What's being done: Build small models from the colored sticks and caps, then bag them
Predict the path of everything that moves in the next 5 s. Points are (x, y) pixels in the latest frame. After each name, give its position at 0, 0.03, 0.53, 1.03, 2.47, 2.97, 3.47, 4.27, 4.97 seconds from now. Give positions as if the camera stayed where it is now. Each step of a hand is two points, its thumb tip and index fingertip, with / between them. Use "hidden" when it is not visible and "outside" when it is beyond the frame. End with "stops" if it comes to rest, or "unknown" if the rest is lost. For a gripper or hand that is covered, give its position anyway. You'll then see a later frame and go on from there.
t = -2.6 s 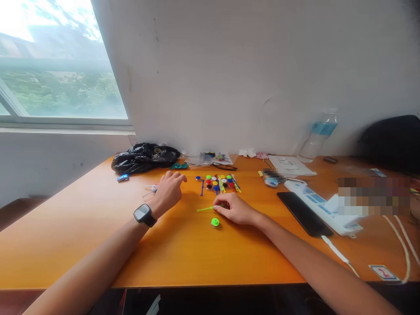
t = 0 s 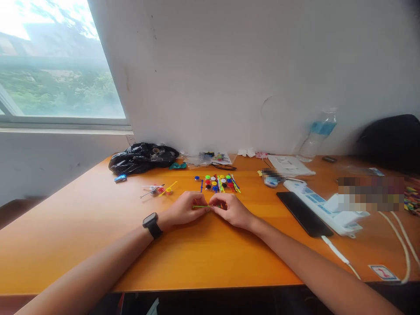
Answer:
blue stick: (201, 186) (201, 186) (201, 186) (201, 186) (199, 185) (193, 189) (189, 175) (191, 176) (193, 177)
left hand: (211, 209)/(207, 211) (211, 209)/(207, 211) (211, 209)/(204, 210) (203, 191)/(203, 194) (198, 190)/(202, 193) (191, 191)/(191, 197) (187, 185)/(191, 185) (189, 188)/(194, 184) (189, 189)/(195, 190)
right hand: (212, 208)/(210, 209) (212, 208)/(210, 209) (211, 208)/(211, 210) (218, 187)/(217, 197) (216, 190)/(218, 203) (216, 191)/(218, 203) (215, 193)/(217, 204) (213, 196)/(215, 208) (211, 199)/(214, 211)

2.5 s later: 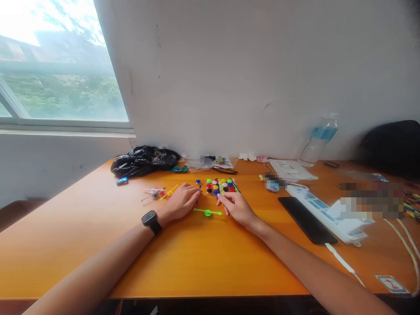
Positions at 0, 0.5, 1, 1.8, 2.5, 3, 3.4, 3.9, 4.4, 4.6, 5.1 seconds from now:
green stick: (208, 212) (208, 212) (208, 212) (206, 212) (206, 212) (206, 211) (206, 212) (206, 211) (206, 212) (206, 209) (214, 193)
green cap: (208, 214) (208, 214) (208, 214) (207, 212) (208, 213) (208, 212) (208, 212) (208, 212) (207, 213) (208, 210) (216, 194)
blue stick: (199, 188) (194, 192) (189, 178) (192, 179) (194, 180) (195, 183) (195, 183) (196, 186) (196, 188) (195, 192) (197, 186)
blue cap: (198, 182) (198, 182) (198, 182) (198, 182) (198, 182) (198, 182) (199, 182) (199, 182) (202, 188) stops
left hand: (198, 193)/(203, 197) (191, 195)/(191, 200) (188, 188)/(191, 188) (190, 192)/(195, 187) (190, 192)/(196, 193) (190, 193)/(195, 198) (187, 193)/(195, 189) (188, 196)/(197, 196) (185, 193)/(195, 191) (185, 190)/(192, 194) (185, 186)/(192, 187)
right hand: (217, 194)/(219, 207) (216, 194)/(218, 207) (216, 196)/(217, 208) (213, 200)/(216, 212) (212, 203)/(215, 215) (212, 204)/(215, 216) (211, 205)/(218, 218) (211, 205)/(221, 218) (210, 214)/(211, 215) (212, 210)/(213, 211) (219, 195)/(220, 198)

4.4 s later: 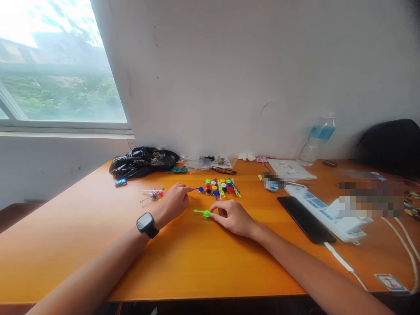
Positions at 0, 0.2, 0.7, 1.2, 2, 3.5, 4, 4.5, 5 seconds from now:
green stick: (205, 213) (205, 210) (213, 194) (214, 194) (205, 203) (177, 192) stops
green cap: (207, 214) (207, 211) (215, 195) (216, 194) (204, 203) (176, 194) stops
blue stick: (196, 189) (194, 192) (196, 187) (201, 206) (227, 220) (217, 215) (216, 214) (209, 208) (206, 207)
blue cap: (201, 189) (200, 193) (200, 192) (201, 209) (213, 219) (208, 217) stops
left hand: (184, 194)/(194, 192) (184, 191)/(191, 195) (184, 187)/(191, 188) (191, 200)/(199, 205) (210, 206)/(215, 199) (203, 220)/(211, 220) (210, 220)/(215, 217) (208, 211)/(211, 211) (208, 211)/(210, 209)
right hand: (210, 215)/(211, 216) (211, 211)/(212, 212) (218, 195)/(219, 199) (221, 193)/(219, 196) (214, 202)/(214, 200) (228, 220)/(223, 218) (223, 216)/(224, 217) (211, 209)/(211, 210) (212, 207)/(212, 208)

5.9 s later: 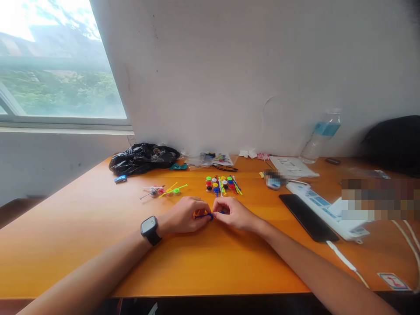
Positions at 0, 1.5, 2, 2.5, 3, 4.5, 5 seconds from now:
blue stick: (205, 215) (210, 221) (210, 221) (210, 221) (210, 221) (187, 189) (191, 188)
blue cap: (211, 216) (209, 219) (209, 219) (209, 219) hidden (185, 192) (185, 190)
left hand: (209, 217)/(209, 219) (207, 197)/(209, 205) (211, 208)/(214, 204) (219, 242)/(229, 207) (224, 252)/(231, 219) (189, 194)/(180, 178) (191, 190)/(183, 190)
right hand: (214, 215)/(216, 216) (218, 191)/(220, 199) (222, 187)/(224, 200) (221, 189)/(222, 202) (222, 187)/(224, 200) (219, 191)/(222, 205) (217, 193)/(221, 206)

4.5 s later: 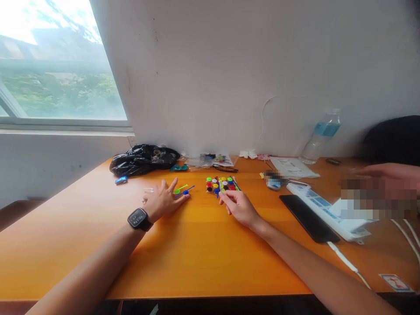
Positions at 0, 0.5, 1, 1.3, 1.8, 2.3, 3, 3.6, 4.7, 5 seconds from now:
clear plastic bag: (197, 162) (197, 162) (197, 162) (197, 162) (195, 153) (205, 147) (225, 173) (205, 140) (210, 164) (214, 173)
left hand: (189, 195)/(180, 179) (191, 191)/(184, 191) (188, 184)/(182, 180) (189, 164)/(188, 156) (185, 139)/(187, 142) (199, 132)/(193, 146) (209, 158)/(209, 159) (200, 143)/(193, 150) (204, 162)/(203, 166) (206, 160)/(203, 168)
right hand: (219, 192)/(223, 205) (217, 194)/(221, 207) (215, 197)/(221, 210) (214, 201)/(222, 213) (218, 196)/(225, 207) (224, 150)/(221, 143) (227, 169)/(231, 168) (232, 134)/(222, 139) (224, 154)/(219, 148) (217, 159)/(218, 160)

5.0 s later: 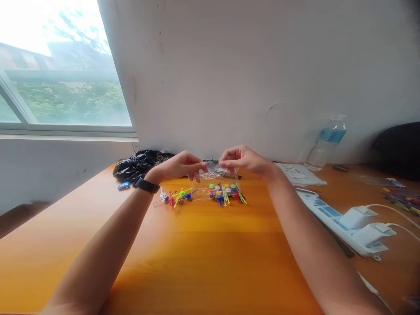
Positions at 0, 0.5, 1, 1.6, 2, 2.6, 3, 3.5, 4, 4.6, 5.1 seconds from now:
clear plastic bag: (218, 182) (211, 188) (208, 188) (207, 179) (208, 179) (208, 181) (210, 183) (208, 173) (207, 172) (208, 180) (205, 181)
left hand: (209, 168)/(206, 176) (206, 172)/(221, 182) (212, 176)/(227, 186) (208, 175)/(224, 177) (214, 182)/(226, 172) (218, 192)/(230, 178) (220, 195)/(232, 180) (216, 190)/(229, 177) (213, 188)/(223, 176) (215, 191)/(225, 183) (205, 166)/(223, 179)
right hand: (221, 167)/(222, 167) (221, 182)/(225, 177) (217, 178)/(226, 171) (221, 189)/(206, 179) (220, 202)/(205, 191) (221, 207)/(201, 192) (227, 216)/(207, 201) (224, 195)/(204, 181) (226, 196)/(211, 185) (221, 205)/(209, 197) (219, 180)/(220, 178)

